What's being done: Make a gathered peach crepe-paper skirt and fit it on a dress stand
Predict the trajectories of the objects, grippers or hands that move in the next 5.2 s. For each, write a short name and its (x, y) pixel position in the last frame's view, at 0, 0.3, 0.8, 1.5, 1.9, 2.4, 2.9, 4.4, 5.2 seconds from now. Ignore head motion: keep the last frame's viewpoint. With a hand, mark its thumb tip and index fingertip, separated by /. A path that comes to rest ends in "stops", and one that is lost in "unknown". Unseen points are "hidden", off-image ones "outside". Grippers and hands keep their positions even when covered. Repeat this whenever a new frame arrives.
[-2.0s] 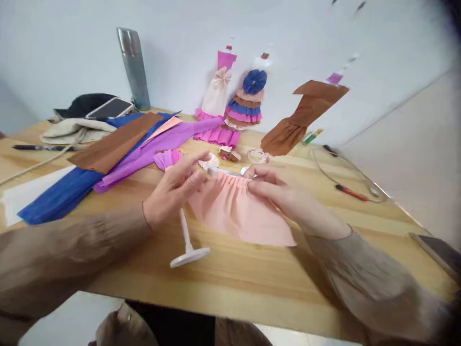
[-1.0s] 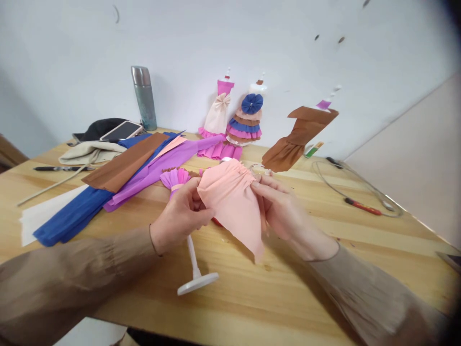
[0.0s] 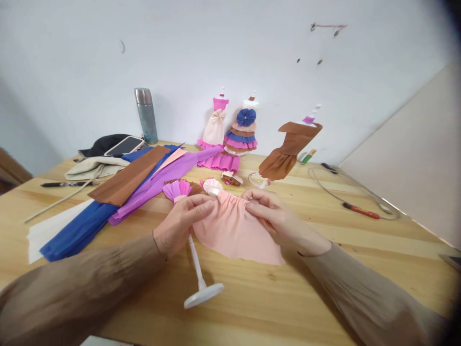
peach crepe-paper skirt: (234, 228) (232, 233) (232, 228) (250, 207) (242, 206) (235, 206) (236, 206) (238, 205) (247, 216)
white tape roll: (216, 191) (225, 195) (224, 192) (243, 172) (239, 172) (238, 175) (238, 173) (240, 173) (241, 171)
right hand: (242, 204)/(246, 208) (242, 210)/(246, 212) (242, 209)/(243, 211) (250, 179)/(252, 186) (246, 182)/(247, 186) (242, 182)/(241, 176) (246, 182)/(250, 187) (235, 182)/(256, 187) (246, 200)/(246, 203)

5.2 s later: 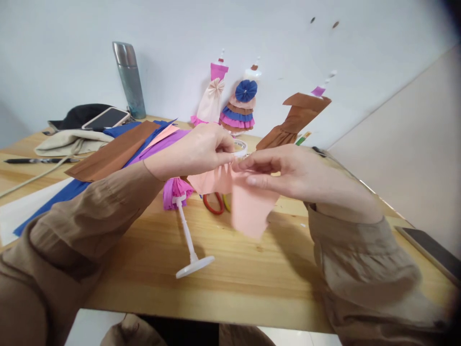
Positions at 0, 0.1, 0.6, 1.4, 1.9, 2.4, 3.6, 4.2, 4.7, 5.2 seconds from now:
peach crepe-paper skirt: (241, 194) (226, 198) (250, 214) (223, 201) (220, 197) (218, 201) (224, 200) (230, 189) (228, 194) (227, 199)
white tape roll: (238, 147) (242, 147) (253, 143) (245, 148) (249, 152) (245, 146) (240, 143) (225, 125) (222, 130) (224, 136)
left hand: (228, 158)/(218, 167) (231, 158)/(225, 167) (238, 157)/(240, 163) (239, 163)/(225, 169) (236, 163)/(232, 175) (236, 163)/(227, 174) (233, 162)/(223, 173) (226, 156)/(226, 164) (223, 169)/(225, 176) (224, 165)/(228, 166)
right hand: (243, 178)/(241, 182) (247, 190)/(241, 194) (257, 162)/(276, 176) (251, 160)/(251, 163) (247, 160)/(249, 164) (250, 164)/(251, 167) (256, 161)/(244, 158) (243, 155)/(238, 160) (241, 164)/(242, 174) (244, 165)/(252, 173)

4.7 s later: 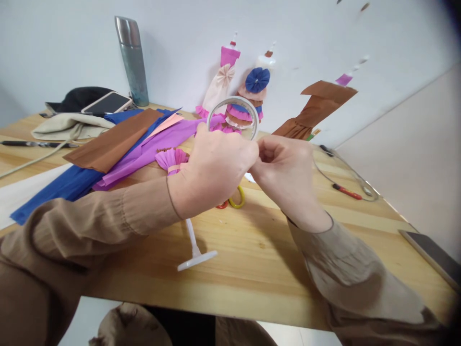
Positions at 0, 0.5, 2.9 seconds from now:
peach crepe-paper skirt: (235, 188) (232, 193) (233, 57)
red and yellow scissors: (231, 199) (231, 199) (234, 187)
left hand: (230, 161)/(232, 169) (232, 157)/(236, 159) (187, 37)/(204, 61)
right hand: (250, 157)/(251, 167) (254, 158)/(262, 167) (240, 192)/(229, 184)

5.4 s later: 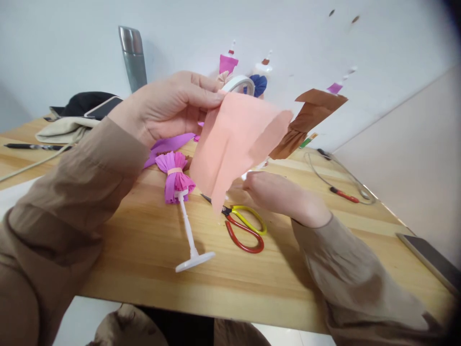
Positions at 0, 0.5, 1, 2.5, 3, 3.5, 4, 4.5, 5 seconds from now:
peach crepe-paper skirt: (234, 142) (235, 168) (217, 181) (255, 169) (234, 183) (233, 183) (252, 189) (252, 187) (249, 187)
white tape roll: (238, 87) (252, 109) (244, 130) (239, 141) (243, 148) stops
left hand: (223, 105)/(226, 110) (237, 123)/(241, 131) (229, 150)/(223, 152) (225, 158)/(220, 161) (234, 157)/(223, 164) (235, 157)/(225, 168) (235, 158)/(225, 170) (240, 157)/(228, 169) (240, 159)/(228, 171)

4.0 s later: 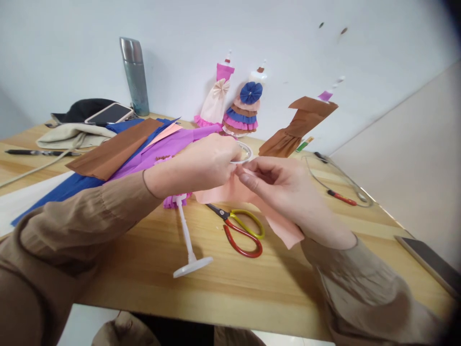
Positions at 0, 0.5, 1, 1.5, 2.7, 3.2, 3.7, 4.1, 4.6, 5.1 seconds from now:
peach crepe-paper skirt: (249, 194) (248, 192) (246, 192) (245, 192) (244, 196) (239, 186) (238, 186) (239, 187) stops
right hand: (240, 172)/(241, 184) (243, 168)/(249, 180) (237, 169)/(253, 183) (239, 171)/(247, 183) (238, 172)/(248, 182) (241, 172)/(248, 180) (239, 173)/(243, 180) (238, 171)/(242, 176) (239, 169)/(248, 176) (236, 170)/(247, 178)

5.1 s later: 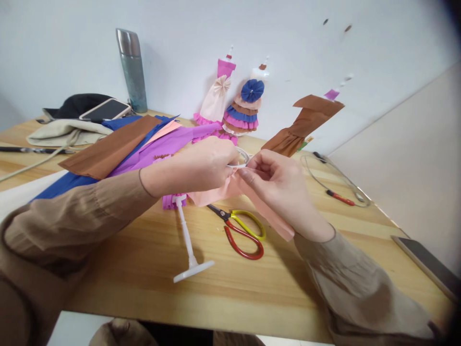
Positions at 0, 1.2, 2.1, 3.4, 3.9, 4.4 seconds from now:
peach crepe-paper skirt: (241, 190) (242, 188) (242, 189) (236, 171) (238, 168) (240, 166)
right hand: (238, 171)/(250, 178) (244, 173)/(246, 182) (241, 170)/(248, 180) (244, 162)/(251, 163) (249, 159)/(252, 160) (250, 157)/(253, 162)

